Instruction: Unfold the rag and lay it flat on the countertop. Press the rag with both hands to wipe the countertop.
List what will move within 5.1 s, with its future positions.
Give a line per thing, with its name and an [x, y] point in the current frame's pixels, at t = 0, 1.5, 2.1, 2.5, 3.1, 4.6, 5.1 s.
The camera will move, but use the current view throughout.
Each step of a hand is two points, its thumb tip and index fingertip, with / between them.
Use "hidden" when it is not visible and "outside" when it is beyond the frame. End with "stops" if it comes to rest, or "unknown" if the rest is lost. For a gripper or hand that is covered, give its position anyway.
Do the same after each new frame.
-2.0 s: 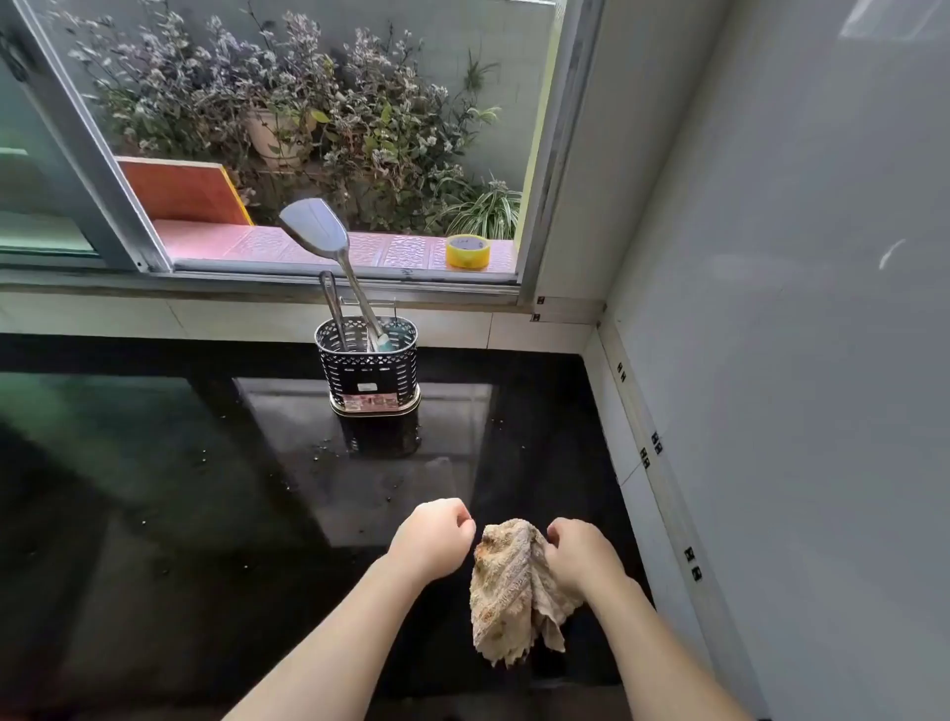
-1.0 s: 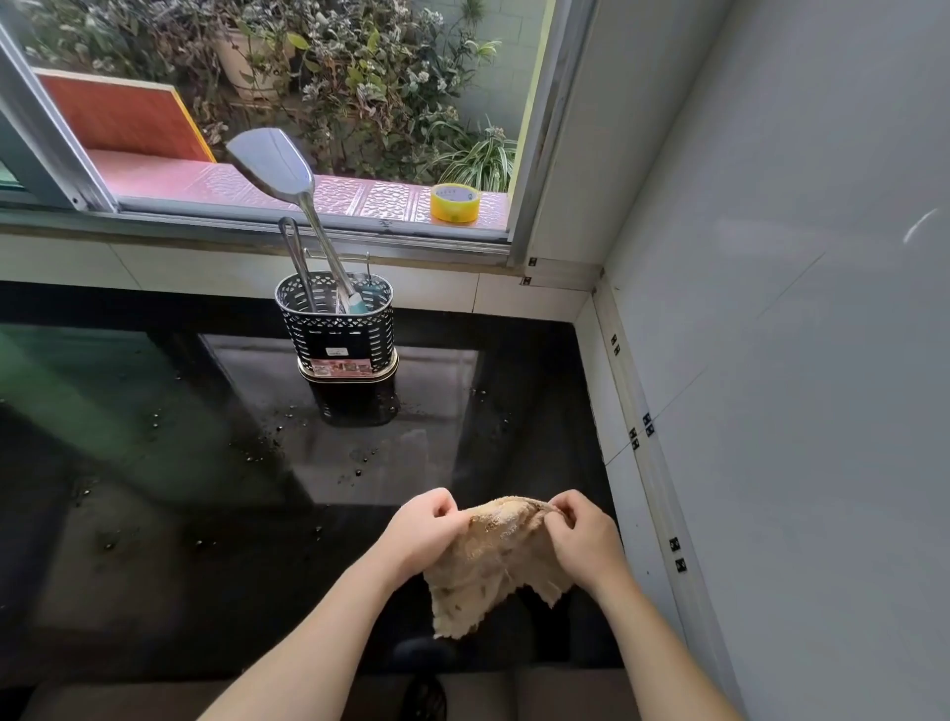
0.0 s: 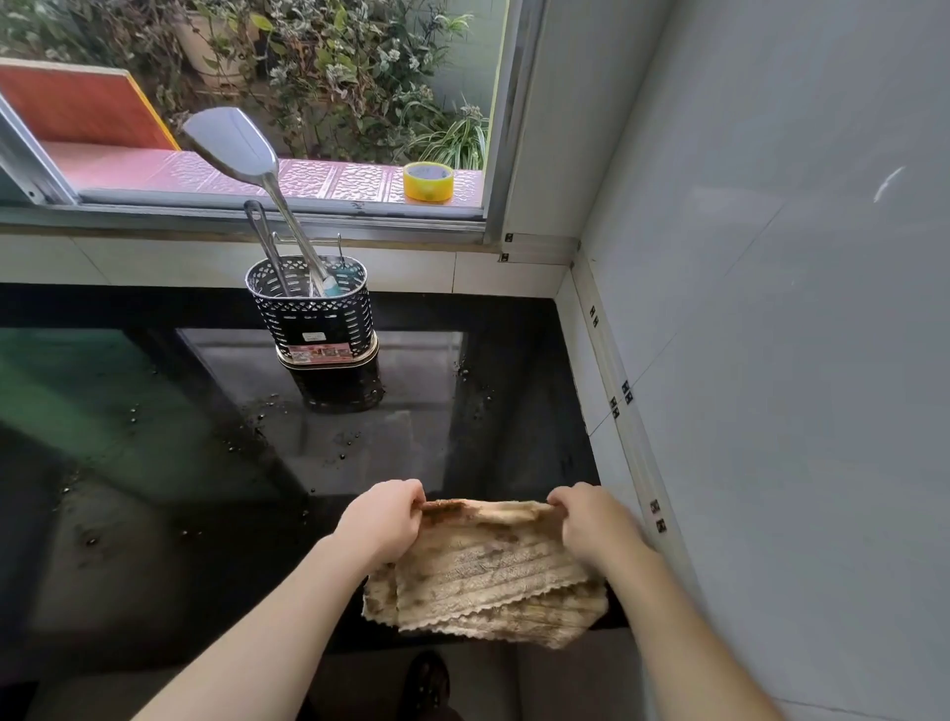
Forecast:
stained beige rag: [485, 568] [495, 562] [494, 573] [489, 576] [493, 574] [501, 388] [497, 335]
left hand: [417, 501]/[421, 502] [407, 592]/[406, 608] [385, 590]/[384, 600] [441, 530]/[435, 527] [485, 584]/[457, 536] [504, 382]/[483, 353] [498, 329]/[482, 307]
right hand: [573, 515]/[544, 499] [614, 541]/[612, 557] [594, 616]/[602, 628] [552, 549]/[560, 536] [501, 558]/[544, 531] [512, 372]/[542, 352] [508, 322]/[533, 304]

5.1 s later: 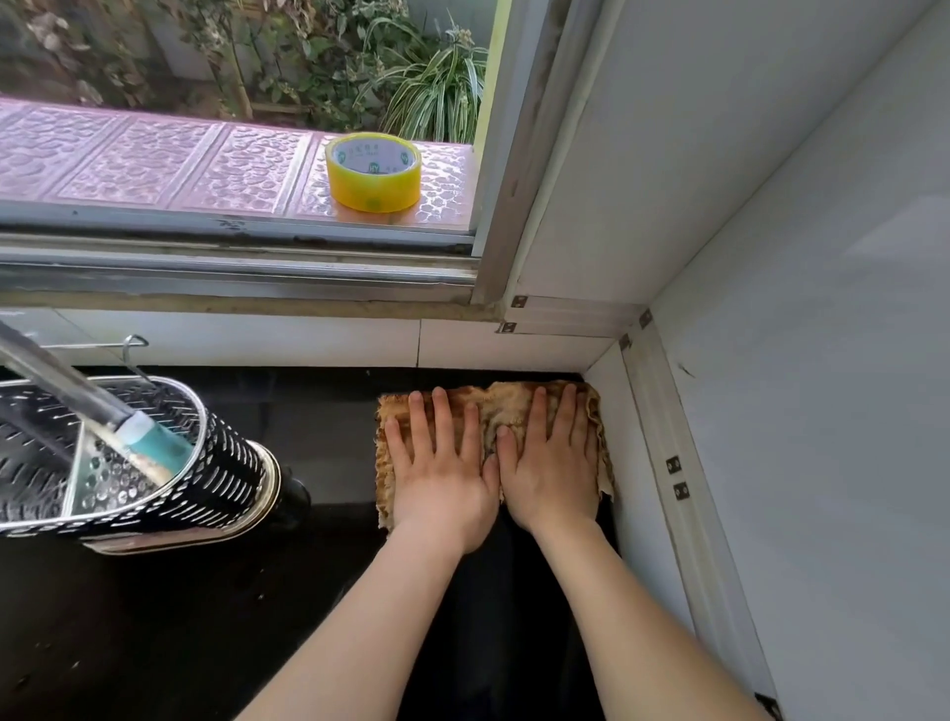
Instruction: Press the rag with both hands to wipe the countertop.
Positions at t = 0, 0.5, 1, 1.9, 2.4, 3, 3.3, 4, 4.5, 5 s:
stained beige rag: [491, 446] [495, 423] [493, 423] outside outside outside outside [421, 502] [418, 425] [418, 459]
left hand: [494, 444]/[467, 394] [495, 414]/[471, 368] [495, 423]/[475, 374] outside/[501, 688] outside outside outside [414, 508]/[395, 443] [404, 423]/[387, 371] [403, 465]/[384, 408]
right hand: [510, 423]/[551, 384] [514, 399]/[545, 363] [511, 406]/[534, 367] outside/[592, 664] outside outside outside [430, 480]/[477, 428] [422, 404]/[463, 362] [423, 442]/[460, 394]

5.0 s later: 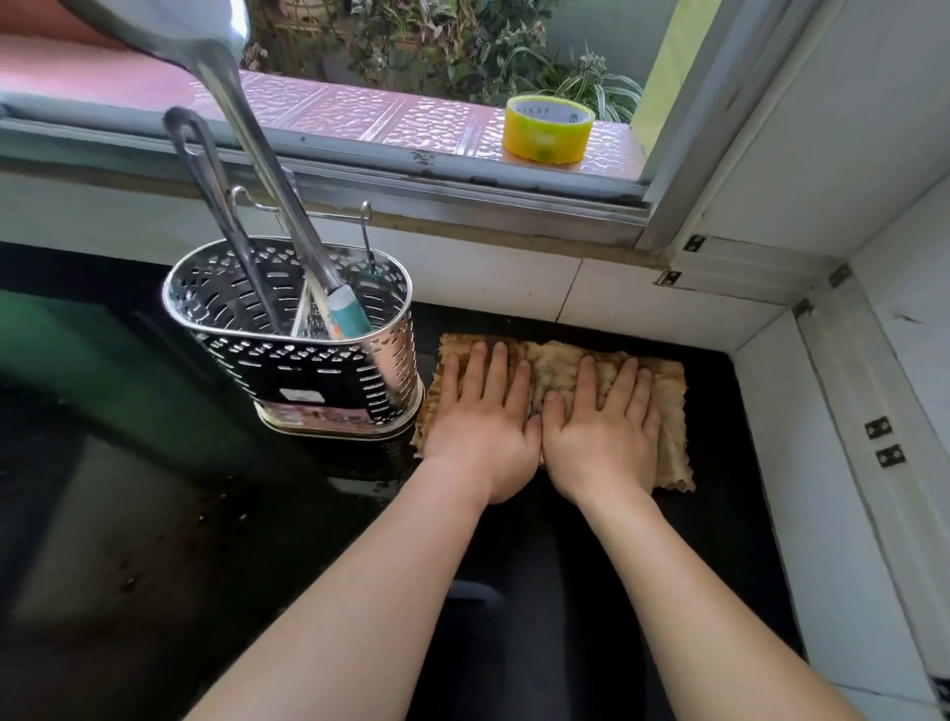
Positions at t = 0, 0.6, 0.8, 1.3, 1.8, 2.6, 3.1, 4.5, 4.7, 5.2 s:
stained beige rag: [549, 410] [535, 608] outside outside outside [281, 715] [326, 540] outside outside outside
left hand: [539, 408]/[520, 356] [519, 619]/[501, 525] outside/[490, 628] outside outside [251, 720]/[259, 610] [300, 549]/[308, 471] outside outside outside
right hand: [557, 392]/[597, 354] [546, 590]/[598, 523] [539, 713]/[596, 621] outside outside [293, 686]/[383, 597] [330, 519]/[397, 459] outside/[324, 717] outside outside

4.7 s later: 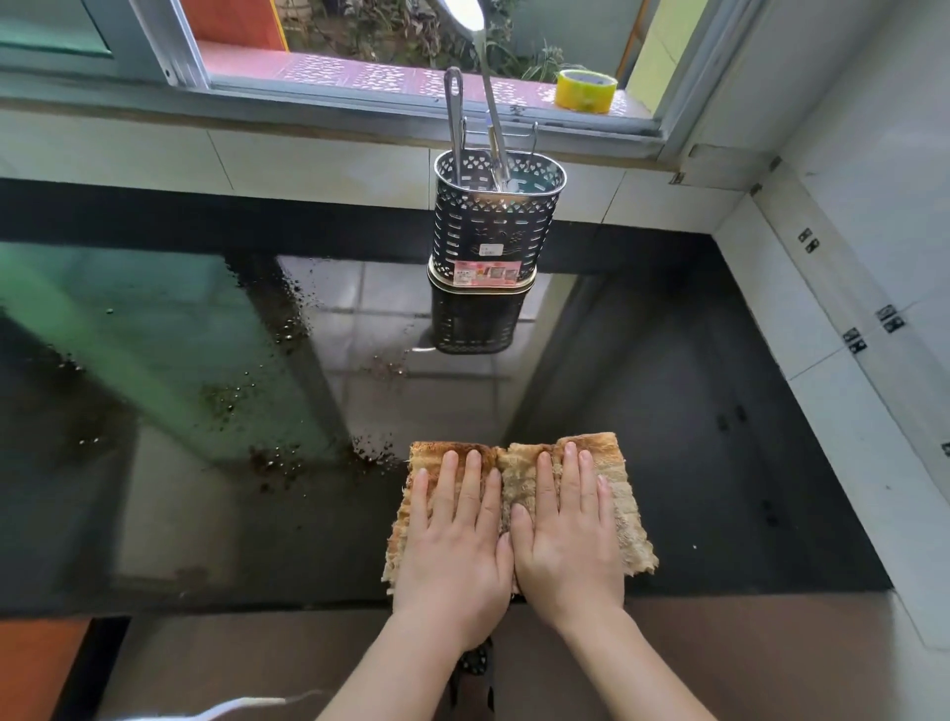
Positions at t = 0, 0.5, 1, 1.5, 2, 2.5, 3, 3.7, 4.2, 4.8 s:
stained beige rag: [515, 510] [491, 554] [378, 537] [364, 454] [341, 357] [340, 297] [348, 247] [351, 238] [345, 258] [327, 397]
left hand: [505, 533]/[485, 480] [471, 566]/[454, 526] [346, 554]/[341, 512] [337, 465]/[333, 441] [322, 361]/[321, 324] [330, 292]/[326, 262] [336, 238]/[333, 215] [338, 229]/[338, 208] [332, 252]/[330, 227] [309, 406]/[304, 355]
right hand: [522, 503]/[551, 460] [494, 543]/[538, 501] [376, 530]/[426, 484] [361, 443]/[404, 409] [346, 346]/[384, 311] [345, 285]/[381, 260] [351, 233]/[383, 214] [353, 228]/[373, 212] [349, 251]/[372, 224] [328, 390]/[361, 349]

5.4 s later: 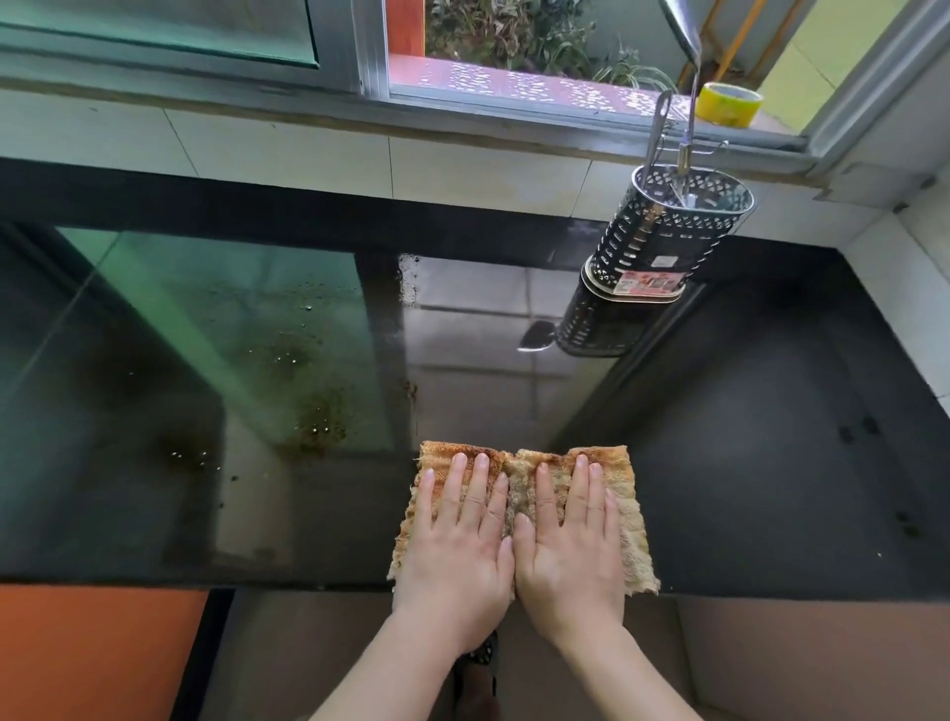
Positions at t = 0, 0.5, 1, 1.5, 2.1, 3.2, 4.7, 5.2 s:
stained beige rag: [522, 516] [459, 524] [396, 511] [393, 411] [407, 278] [408, 247] [343, 525] [261, 515]
left hand: [508, 532]/[493, 470] [436, 543]/[430, 491] [368, 525]/[362, 477] [377, 409]/[371, 363] [394, 267]/[387, 237] [393, 241]/[388, 215] [311, 530]/[310, 465] [220, 530]/[230, 478]
right hand: [526, 515]/[551, 476] [461, 513]/[494, 478] [394, 490]/[428, 461] [400, 396]/[430, 356] [407, 262]/[435, 240] [409, 236]/[431, 213] [352, 515]/[400, 474] [257, 503]/[311, 457]

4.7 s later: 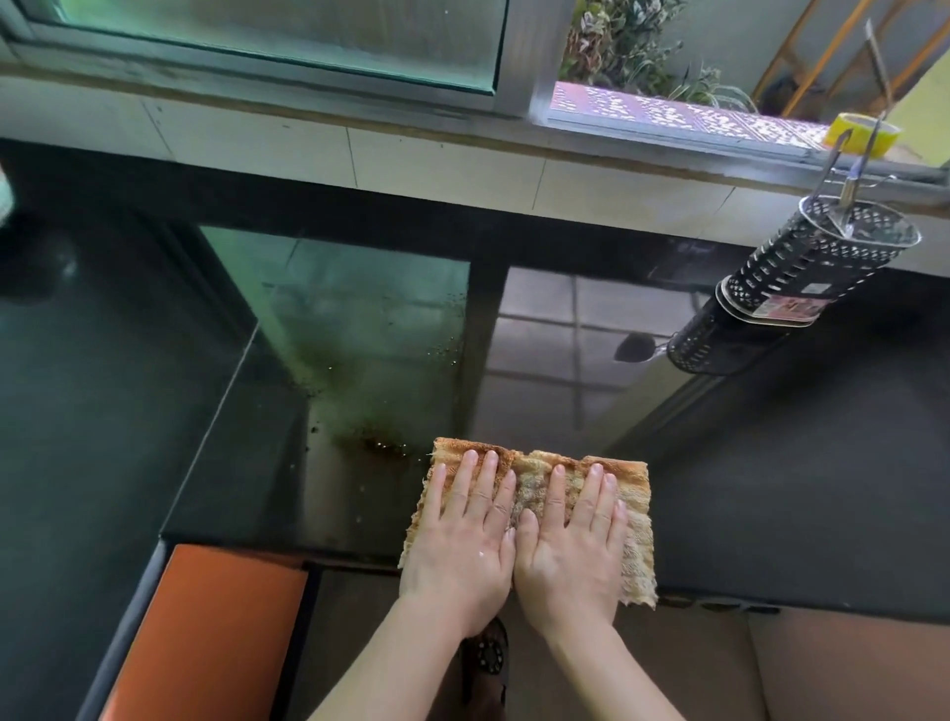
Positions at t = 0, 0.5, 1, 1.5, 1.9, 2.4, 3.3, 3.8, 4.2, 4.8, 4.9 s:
stained beige rag: [531, 520] [453, 506] [447, 465] [457, 390] [468, 325] [479, 250] [479, 239] [472, 300] [458, 366] [437, 472] [435, 492]
left hand: [513, 522]/[506, 463] [424, 517]/[418, 469] [423, 459]/[416, 405] [441, 386]/[433, 341] [453, 315]/[444, 281] [466, 238]/[455, 214] [473, 235]/[461, 206] [467, 292]/[452, 258] [455, 365]/[437, 321] [423, 465]/[411, 411] [420, 490]/[408, 439]
right hand: [535, 512]/[568, 476] [453, 494]/[490, 455] [451, 455]/[484, 423] [466, 374]/[498, 344] [472, 310]/[499, 284] [481, 237]/[503, 218] [489, 225]/[504, 223] [483, 286]/[494, 270] [469, 352]/[483, 319] [441, 463]/[472, 421] [440, 482]/[469, 443]

